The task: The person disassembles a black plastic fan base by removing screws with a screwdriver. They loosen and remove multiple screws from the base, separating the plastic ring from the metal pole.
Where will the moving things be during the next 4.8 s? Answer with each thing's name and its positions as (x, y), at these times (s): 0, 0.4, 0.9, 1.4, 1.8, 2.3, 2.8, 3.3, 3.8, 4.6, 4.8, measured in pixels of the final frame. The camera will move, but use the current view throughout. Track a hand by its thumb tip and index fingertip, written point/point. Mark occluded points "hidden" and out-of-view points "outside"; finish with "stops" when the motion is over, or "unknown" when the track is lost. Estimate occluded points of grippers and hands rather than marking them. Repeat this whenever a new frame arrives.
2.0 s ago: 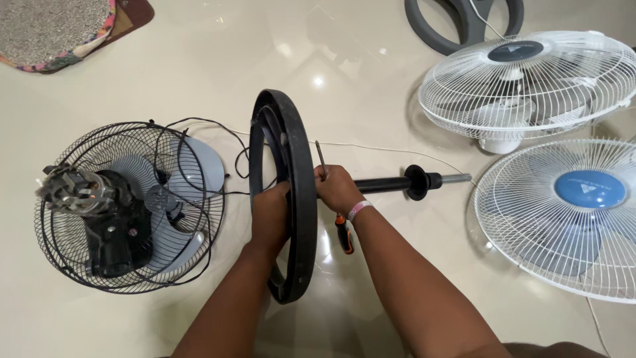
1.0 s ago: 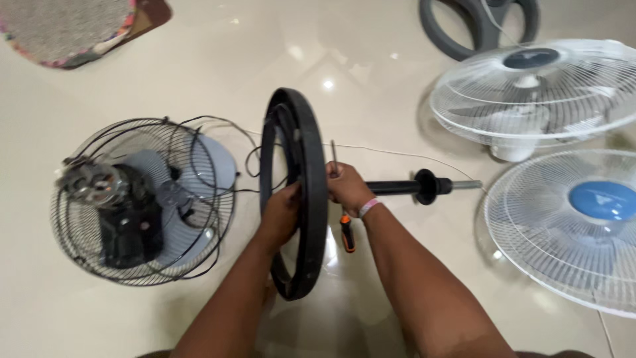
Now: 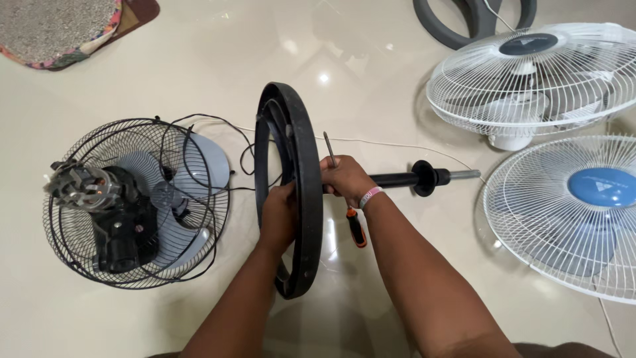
left hand: (303, 195)/(313, 187) (303, 194)/(312, 192) (302, 195)/(310, 185) (303, 191)/(314, 186) (301, 190)/(311, 182) (297, 187)/(305, 179) (297, 180)/(307, 178) (297, 176)/(310, 183) (298, 182)/(307, 178) (296, 176)/(311, 179) (297, 182)/(307, 176)
right hand: (315, 177)/(317, 176) (317, 179)/(323, 186) (315, 175)/(320, 182) (320, 176)/(317, 173) (322, 173)/(316, 172) (317, 169)/(317, 177) (319, 170)/(320, 176) (320, 172)/(322, 183) (319, 176)/(317, 175) (323, 172)/(319, 173) (327, 172)/(323, 171)

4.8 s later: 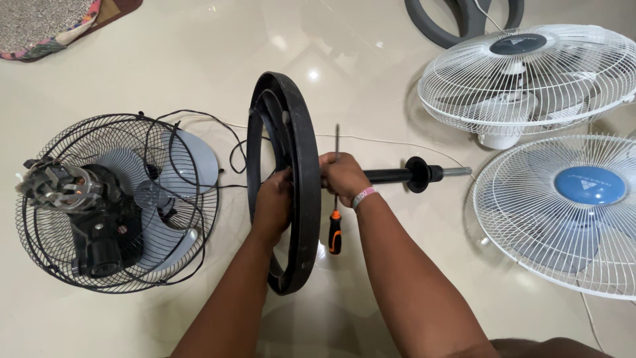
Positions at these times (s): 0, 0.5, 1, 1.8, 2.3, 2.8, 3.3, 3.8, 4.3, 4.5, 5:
black round fan base with pole: (301, 181) (307, 204) (307, 204) (307, 204) (307, 204) (307, 204) (307, 204) (307, 204) (307, 204) (307, 204) (294, 197)
orange and black screwdriver: (336, 201) (356, 180) (426, 262) (404, 307) (416, 300) (421, 319) (413, 314) (404, 310) (408, 301) (416, 268) (388, 277)
small silver screw: hidden (330, 138) (305, 341) outside outside outside outside outside outside (364, 284) (373, 244)
left hand: (291, 180)/(301, 173) (242, 138)/(250, 132) (272, 217)/(288, 190) (308, 304)/(301, 277) (314, 287)/(310, 265) (316, 287)/(307, 266) (317, 283)/(301, 254) (306, 272)/(273, 226) (323, 267)/(317, 222) (335, 280)/(312, 215) (290, 200)/(288, 212)
right hand: (321, 170)/(317, 169) (339, 137)/(334, 133) (319, 247)/(311, 227) (332, 312)/(327, 284) (335, 271)/(332, 271) (337, 266)/(335, 285) (324, 255)/(330, 282) (326, 239)/(346, 292) (327, 237)/(349, 282) (357, 205)/(364, 237) (374, 228)/(374, 245)

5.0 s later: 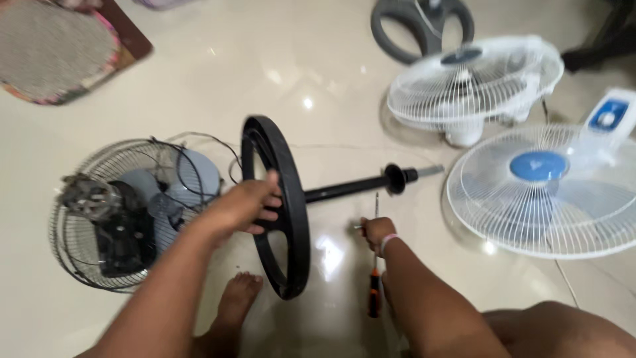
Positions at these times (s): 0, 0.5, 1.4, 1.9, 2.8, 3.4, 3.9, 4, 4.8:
black round fan base with pole: (289, 201) (296, 173) (270, 166) (274, 151) (274, 142) (276, 143) stops
orange and black screwdriver: (376, 259) (366, 266) (341, 224) (343, 198) (348, 189) (346, 190) (348, 188) (349, 188) (354, 178)
left hand: (272, 177)/(275, 194) (305, 185)/(271, 153) (249, 141)/(238, 134) (243, 162)/(255, 181) (272, 168)/(268, 163) (270, 154)/(276, 156) (266, 145)/(277, 153) (262, 147)/(278, 157) (277, 153)/(283, 158)
right hand: (360, 216)/(360, 231) (358, 231)/(355, 236) (332, 203)/(326, 204) (326, 192)/(323, 186) (332, 184)/(330, 179) (332, 185)/(330, 179) (335, 183)/(333, 179) (335, 182)/(335, 181) (339, 177)/(339, 175)

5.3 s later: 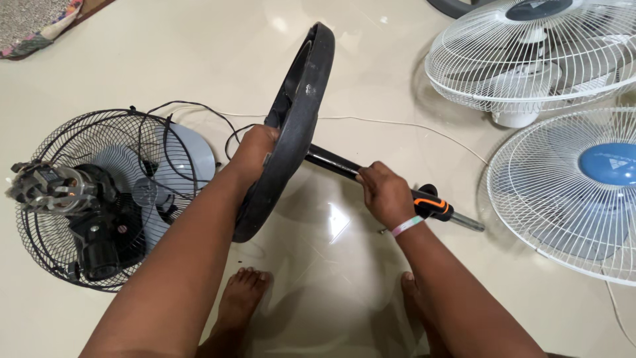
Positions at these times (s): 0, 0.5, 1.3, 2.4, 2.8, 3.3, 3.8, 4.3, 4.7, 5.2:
black round fan base with pole: (294, 139) (288, 145) (284, 141) (285, 141) (285, 141) (286, 141) (285, 139) (282, 145) (281, 143) (276, 138)
orange and black screwdriver: (384, 185) (367, 184) (397, 166) (387, 186) (387, 187) (386, 187) (385, 185) (381, 186) (380, 186) (380, 178)
left hand: (282, 156)/(290, 156) (280, 148)/(291, 152) (275, 135)/(288, 144) (280, 135)/(286, 138) (279, 135)/(286, 139) (278, 145)/(282, 149) (287, 144)/(287, 149) (279, 146)/(282, 152) (275, 141)/(281, 147) (276, 139)/(281, 146)
right hand: (359, 180)/(359, 176) (349, 183)/(355, 190) (389, 181)/(384, 173) (391, 200)/(400, 191) (391, 199)/(402, 191) (391, 199)/(400, 192) (390, 198)/(399, 192) (383, 198)/(390, 197) (381, 198)/(396, 192) (380, 193)/(396, 178)

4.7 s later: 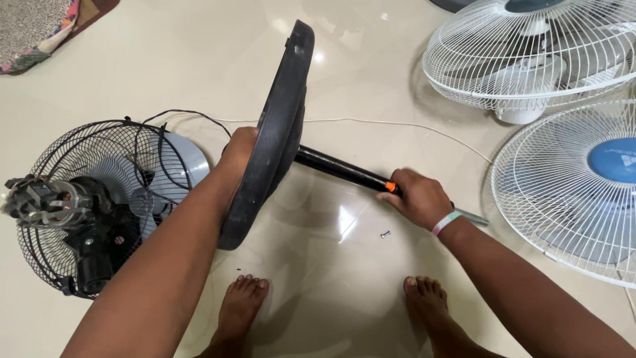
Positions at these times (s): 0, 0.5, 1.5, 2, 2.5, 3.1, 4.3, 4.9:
orange and black screwdriver: (383, 183) (382, 175) (379, 172) (377, 172) (380, 172) (372, 171) (378, 166) (380, 171)
left hand: (273, 141)/(279, 147) (273, 139)/(279, 146) (274, 138)/(278, 143) (275, 139)/(279, 143) (282, 147)/(283, 151) (280, 142)/(284, 144) (284, 143)/(287, 143) (284, 149)/(286, 150)
right hand: (384, 195)/(399, 188) (382, 190)/(399, 174) (363, 176)/(371, 171) (357, 173)/(369, 172) (355, 170)/(361, 168) (350, 165)/(351, 168) (345, 156)/(343, 156) (337, 163)/(343, 162)

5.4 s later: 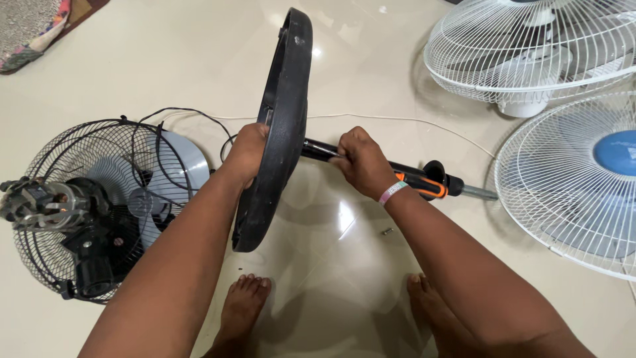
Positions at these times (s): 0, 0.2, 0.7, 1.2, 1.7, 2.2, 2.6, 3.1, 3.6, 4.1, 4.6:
right hand: (333, 162)/(346, 159) (336, 155)/(338, 156) (334, 153)/(331, 149) (331, 159)/(342, 156) (338, 155)/(342, 152) (331, 155)/(333, 153) (365, 145)/(366, 160) (348, 159)/(349, 162) (349, 152)/(349, 158) (346, 154)/(350, 157) (340, 162)/(353, 158)

